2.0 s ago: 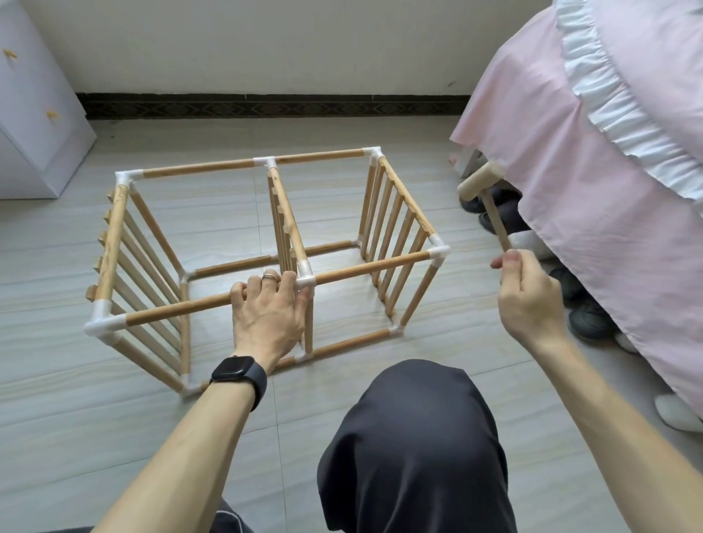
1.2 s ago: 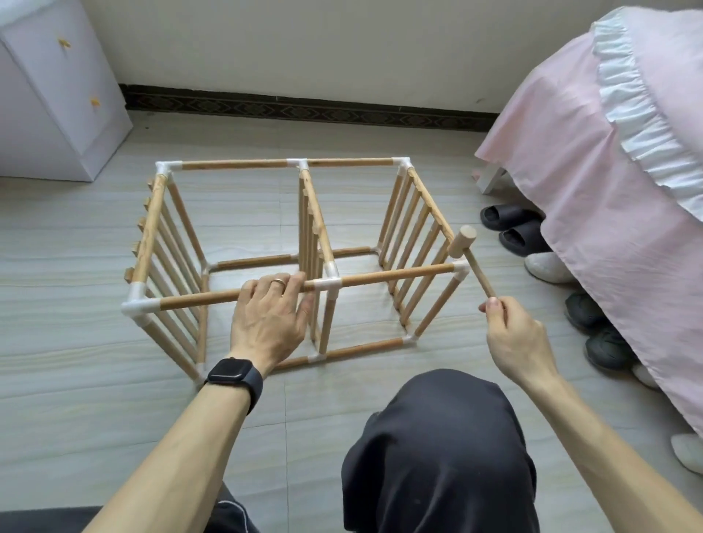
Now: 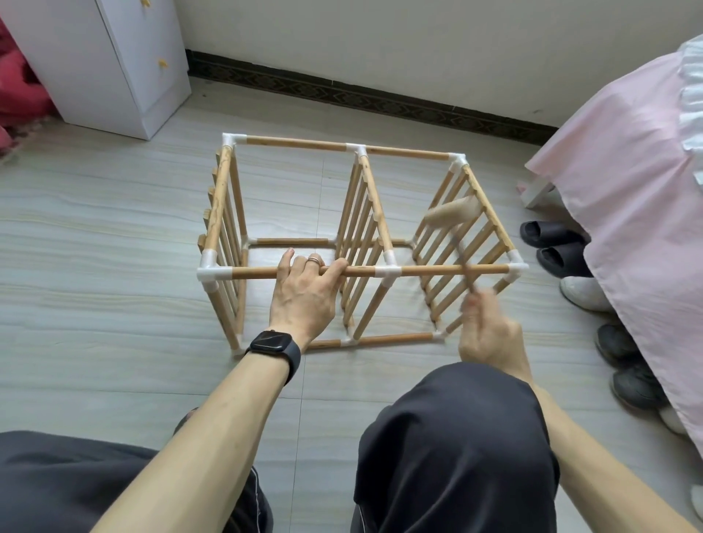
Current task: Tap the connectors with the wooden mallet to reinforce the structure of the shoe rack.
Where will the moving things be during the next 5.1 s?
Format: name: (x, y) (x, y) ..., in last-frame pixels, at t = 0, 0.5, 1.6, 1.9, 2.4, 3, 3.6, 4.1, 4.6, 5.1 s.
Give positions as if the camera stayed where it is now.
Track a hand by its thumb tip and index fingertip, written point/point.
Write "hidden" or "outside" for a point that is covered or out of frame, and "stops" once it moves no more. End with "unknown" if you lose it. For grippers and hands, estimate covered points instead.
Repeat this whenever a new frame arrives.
wooden shoe rack with white connectors: (349, 244) (350, 274) (346, 269) (346, 269) (345, 264) (346, 265) (351, 259) (356, 254) (382, 246) (339, 263)
small wooden mallet: (461, 244) (419, 242) (397, 142) (378, 180) (415, 186) (509, 181) (497, 202) (496, 200) (440, 224) (219, 195)
left hand: (336, 275)/(340, 263) (320, 306)/(303, 327) (368, 227)/(355, 210) (368, 228)/(355, 212) (367, 227)/(355, 209) (363, 241)/(361, 196) (365, 237)/(362, 193) (366, 235)/(364, 192) (334, 174)/(325, 177) (207, 305)/(216, 285)
right hand: (459, 298)/(455, 311) (436, 274)/(430, 297) (406, 179)/(404, 195) (397, 193)/(402, 211) (432, 207)/(425, 225) (524, 207)/(513, 222) (514, 220)/(508, 237) (510, 217)/(503, 236) (447, 180)/(434, 194) (204, 120)/(205, 141)

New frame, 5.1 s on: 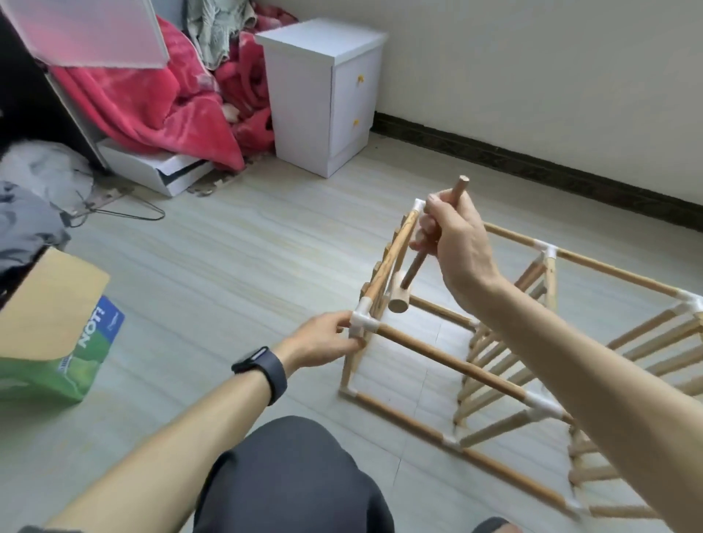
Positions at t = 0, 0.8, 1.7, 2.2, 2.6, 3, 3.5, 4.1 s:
wooden shoe rack with white connectors: (516, 352) (475, 337) (510, 351) (515, 351) (511, 347) (506, 342) (508, 341) (503, 352)
small wooden mallet: (421, 258) (364, 254) (405, 293) (380, 326) (403, 251) (419, 262) (421, 268) (431, 276)
left hand: (360, 341)/(374, 326) (366, 327)/(355, 336) (368, 328)/(362, 329) (366, 328)/(362, 332) (368, 321)/(359, 326) (368, 317)/(362, 328) (370, 319)/(361, 326) (378, 265)/(360, 245)
right hand: (430, 196)/(426, 213) (364, 186)/(372, 228) (410, 342)/(395, 338) (396, 361)/(412, 390) (426, 303)/(419, 329) (416, 322)/(418, 346) (427, 315)/(433, 343) (442, 296)/(434, 333)

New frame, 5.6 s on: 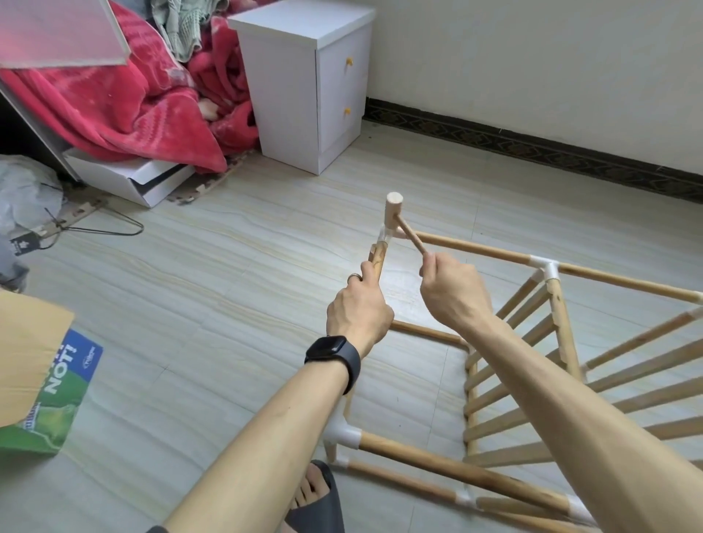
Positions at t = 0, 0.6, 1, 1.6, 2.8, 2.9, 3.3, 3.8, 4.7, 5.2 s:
wooden shoe rack with white connectors: (522, 379) (528, 378) (548, 403) (567, 422) (537, 333) (528, 336) (516, 339) (512, 340) (520, 317) (523, 316)
small wooden mallet: (408, 231) (467, 312) (487, 362) (544, 250) (568, 286) (554, 280) (536, 260) (638, 229) (637, 325) (584, 336)
left hand: (368, 300)/(366, 272) (371, 272)/(368, 251) (371, 290)/(361, 283) (331, 341)/(340, 352) (389, 339)/(373, 286) (380, 334)/(369, 283) (385, 310)/(374, 262) (489, 354)/(472, 339) (490, 322)/(455, 344) (487, 322)/(461, 346)
right hand: (431, 248)/(428, 269) (489, 357)/(482, 383) (512, 426)/(504, 444) (556, 307)/(549, 324) (556, 332)/(536, 344) (547, 319)/(530, 333) (539, 290)/(526, 308) (655, 256)/(653, 246) outside/(702, 271) (597, 254)/(587, 299)

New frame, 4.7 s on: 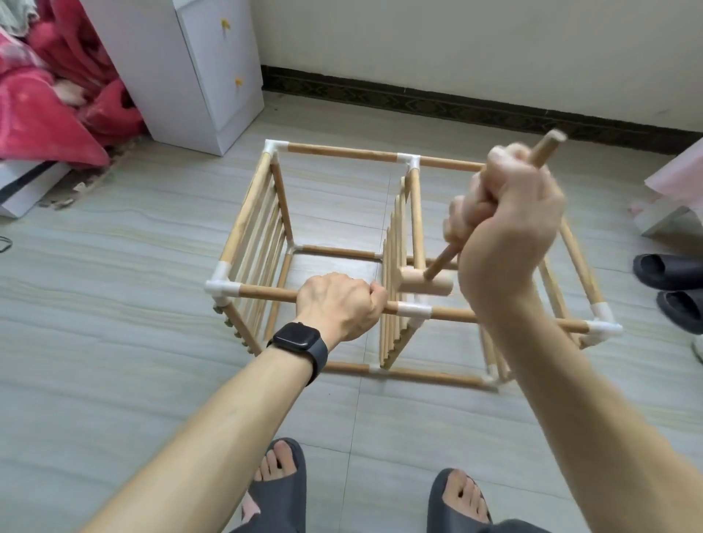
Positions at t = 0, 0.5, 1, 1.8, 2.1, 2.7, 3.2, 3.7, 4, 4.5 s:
small wooden mallet: (448, 255) (425, 276) (461, 253) (457, 323) (456, 314) (464, 314) (503, 315) (620, 346) (627, 352) outside
left hand: (374, 279)/(347, 307) (372, 280)/(350, 308) (385, 264)/(366, 293) (359, 295)/(392, 268) (382, 304)/(395, 267) (380, 305)/(396, 268) (363, 293)/(367, 277) (526, 324)/(527, 282) (550, 320)/(528, 318) (548, 317)/(523, 313)
right hand: (489, 148)/(484, 192) (427, 194)/(420, 239) (484, 223)/(462, 256) (499, 363)/(483, 387) (501, 348)/(496, 379) (503, 357)/(507, 378) (545, 370)/(529, 391) (646, 405)/(619, 420) (654, 416)/(631, 444) outside

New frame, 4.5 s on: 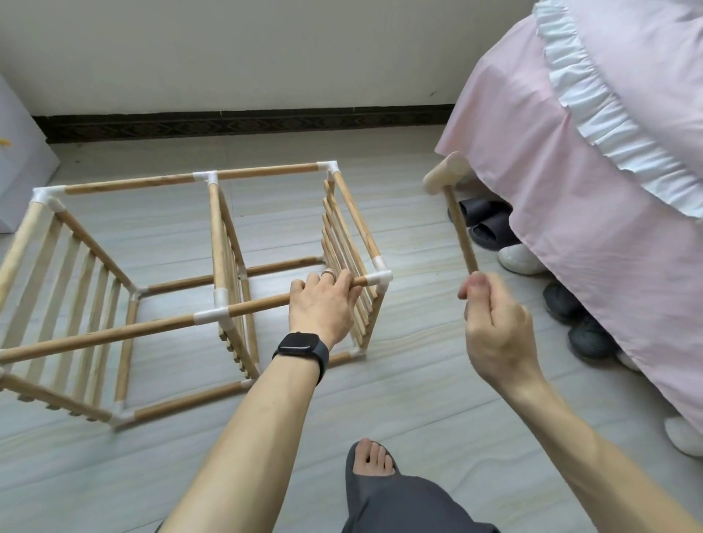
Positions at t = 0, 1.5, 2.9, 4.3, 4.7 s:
wooden shoe rack with white connectors: (220, 288) (215, 293) (201, 307) stops
small wooden mallet: (456, 214) (407, 290) (367, 217) (391, 175) (379, 207)
left hand: (356, 282)/(343, 286) (353, 285)/(340, 286) (218, 270)/(205, 225) (219, 275)/(204, 226) (221, 276)/(204, 225)
right hand: (479, 277)/(463, 303) (443, 322)/(442, 354) (382, 239)/(385, 260) (392, 224)/(392, 249) (392, 238)/(393, 264)

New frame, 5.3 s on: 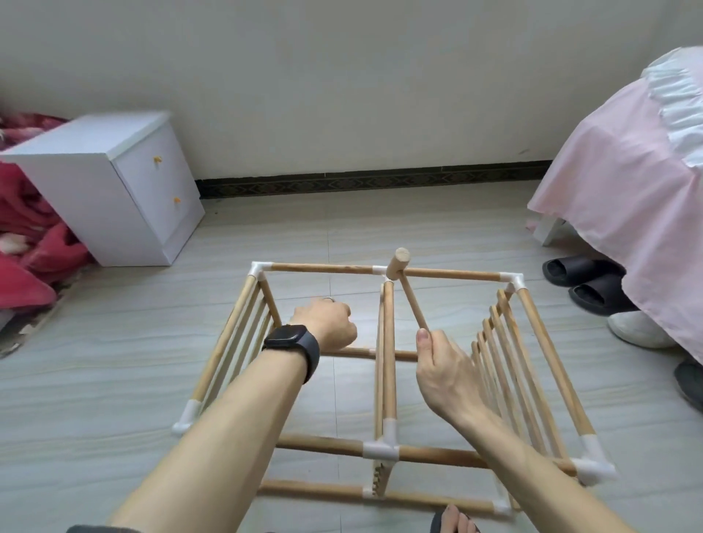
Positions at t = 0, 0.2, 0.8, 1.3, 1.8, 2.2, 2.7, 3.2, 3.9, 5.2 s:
wooden shoe rack with white connectors: (387, 379) (388, 382) (359, 371) (354, 364) (354, 365) (354, 367) (355, 367) (377, 338) (375, 236) hidden
small wooden mallet: (409, 290) (373, 300) (376, 276) (381, 263) (396, 228) (390, 252) (367, 280) (372, 268) (286, 180) (305, 192)
left hand: (343, 319)/(344, 313) (273, 341)/(268, 312) (232, 361)/(210, 318) (230, 348)/(211, 318) (233, 348)/(213, 317) (232, 349)/(213, 317) (231, 350)/(213, 318) (264, 319)/(255, 283) (256, 182)/(258, 181) (274, 176)/(280, 172)
right hand: (423, 328)/(419, 354) (387, 337)/(387, 358) (394, 307)/(392, 332) (395, 275)/(404, 299) (401, 270)/(405, 290) (405, 272)/(408, 298) (383, 292)/(390, 317) (386, 279)/(399, 289) (300, 194)/(305, 213) (306, 193)/(305, 198)

